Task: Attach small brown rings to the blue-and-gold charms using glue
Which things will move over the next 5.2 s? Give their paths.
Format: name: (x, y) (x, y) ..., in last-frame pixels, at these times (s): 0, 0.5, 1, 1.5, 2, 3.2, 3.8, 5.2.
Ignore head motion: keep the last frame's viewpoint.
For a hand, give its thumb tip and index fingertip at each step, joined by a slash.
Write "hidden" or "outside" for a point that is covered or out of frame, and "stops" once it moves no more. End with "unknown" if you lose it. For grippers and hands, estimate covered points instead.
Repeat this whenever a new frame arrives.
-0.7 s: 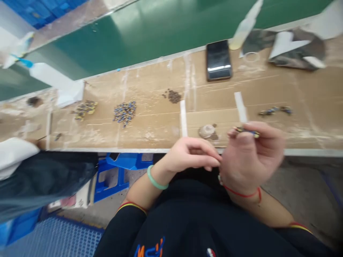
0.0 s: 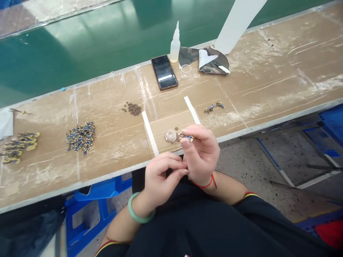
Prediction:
blue-and-gold charm: (186, 137) (179, 143) (181, 135) (189, 134) (186, 131) (177, 133) (174, 137) (169, 155)
small brown ring: hidden hidden hidden hidden hidden (148, 160) hidden (164, 158)
left hand: (193, 169)/(188, 173) (198, 176)/(184, 179) (196, 167)/(187, 168) (194, 168)/(193, 171) (168, 159)/(170, 161) (146, 152)/(151, 171) (152, 155)/(157, 171) (157, 153)/(164, 166)
right hand: (181, 138)/(179, 135) (175, 144)/(173, 141) (180, 135)/(177, 132) (185, 135)/(182, 133) (183, 133)/(182, 128) (173, 135)/(173, 134) (171, 138)/(170, 138) (167, 157)/(164, 158)

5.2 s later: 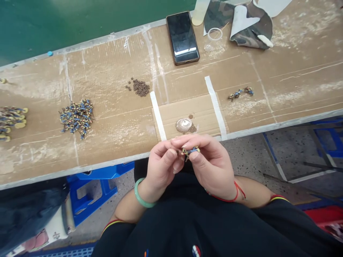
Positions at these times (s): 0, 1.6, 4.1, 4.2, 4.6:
blue-and-gold charm: (190, 151) (222, 155) (239, 103) stops
blue-and-gold charm: hidden hidden hidden (116, 128) (138, 138)
small brown ring: (179, 152) (214, 151) hidden hidden hidden
left hand: (174, 147)/(177, 159) (190, 162)/(222, 146) unknown
right hand: (188, 153)/(182, 153) (220, 163)/(219, 154) (217, 130)/(217, 126) (217, 130)/(217, 127) (193, 150)/(187, 148)

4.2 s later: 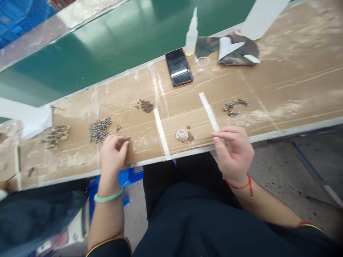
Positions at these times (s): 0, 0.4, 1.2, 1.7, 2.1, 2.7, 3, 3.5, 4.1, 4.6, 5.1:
blue-and-gold charm: (128, 139) (144, 147) (202, 149) (205, 144) (209, 149) (212, 148) (205, 152) (202, 150) (190, 148) (194, 136) (185, 135)
small brown ring: hidden hidden hidden hidden hidden hidden hidden (160, 171) (152, 166) (151, 168) (158, 163)
left hand: (128, 143)/(128, 141) (147, 152)/(145, 151) (156, 122)/(155, 122) (133, 109)/(135, 112) (140, 125)/(142, 129) (206, 175)/(210, 180) (215, 190)/(208, 195) (160, 175)/(163, 174) (145, 164)/(156, 171) (147, 163)/(156, 176) (155, 161)/(164, 171)
right hand: (213, 139)/(212, 136) (184, 155)/(176, 153) (197, 151)/(195, 148) (200, 145)/(197, 142) (200, 151)/(196, 146) (207, 148)/(202, 142) (200, 153)/(197, 151) (199, 151)/(194, 144) (188, 148)/(185, 143) (189, 137)/(184, 135) (182, 135)/(179, 135)

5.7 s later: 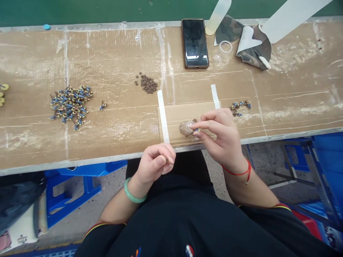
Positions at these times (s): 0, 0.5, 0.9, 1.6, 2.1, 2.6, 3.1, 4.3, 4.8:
blue-and-gold charm: (195, 129) (198, 129) (215, 139) (207, 172) (212, 176) (231, 177) (239, 174) (253, 141) (257, 141)
small brown ring: (167, 161) hidden hidden (188, 166) (192, 169) (211, 166) (221, 162) (239, 140) (243, 138)
left hand: (165, 157)/(173, 168) (167, 157)/(171, 167) (172, 157)/(175, 167) (191, 169)/(180, 176) (200, 172)/(186, 181) (194, 172)/(220, 171) (197, 168)/(233, 160) (207, 179)/(239, 133) (213, 185)/(247, 139)
right hand: (194, 130)/(189, 129) (195, 128)/(192, 128) (207, 140)/(199, 139) (198, 172)/(186, 171) (198, 174)/(193, 174) (215, 174)/(212, 166) (225, 175)/(217, 165) (258, 142)/(230, 137) (258, 139)/(237, 137)

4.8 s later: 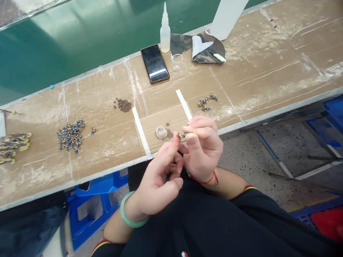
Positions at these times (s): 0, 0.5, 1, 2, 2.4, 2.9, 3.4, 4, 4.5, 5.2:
blue-and-gold charm: (183, 136) (192, 110) stops
blue-and-gold charm: (93, 131) (93, 131) (104, 132) (152, 153) (154, 159) (167, 147) (169, 145) (172, 144) (172, 143) (167, 136)
left hand: (180, 180)/(184, 135) (109, 142)/(110, 134) (107, 138)/(108, 141) (157, 153)/(156, 157) (154, 155)/(155, 162) (112, 108)/(112, 111) (116, 111)/(118, 111) (114, 109)/(117, 109) (114, 109)/(118, 109) (173, 163)/(173, 168)

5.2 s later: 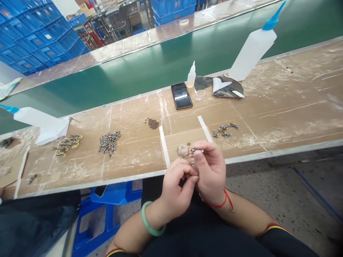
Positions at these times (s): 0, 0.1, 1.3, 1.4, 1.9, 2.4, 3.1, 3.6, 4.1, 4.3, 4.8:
blue-and-gold charm: (197, 151) (198, 152) (190, 159) (189, 158) (190, 151) (191, 155) (181, 165) (192, 157) (194, 156) (194, 154) (187, 149)
small brown ring: hidden hidden hidden hidden hidden hidden hidden (177, 189) (168, 188) (165, 184) (164, 177)
left hand: (198, 177)/(196, 184) (202, 177)/(197, 183) (212, 191)/(198, 193) (208, 189)/(195, 189) (202, 185)/(197, 186) (206, 188)/(199, 191) (207, 200)/(189, 193) (175, 198)/(174, 188) (166, 194)/(171, 186) (163, 188)/(168, 185) (163, 179)/(163, 183)
right hand: (195, 150)/(193, 150) (197, 151)/(194, 151) (188, 158)/(186, 157) (187, 157)/(184, 156) (188, 151)/(187, 151) (187, 154)/(187, 154) (180, 165)/(177, 165) (189, 159)/(187, 157) (191, 158)/(190, 154) (191, 156)/(190, 153) (186, 150)/(185, 152)

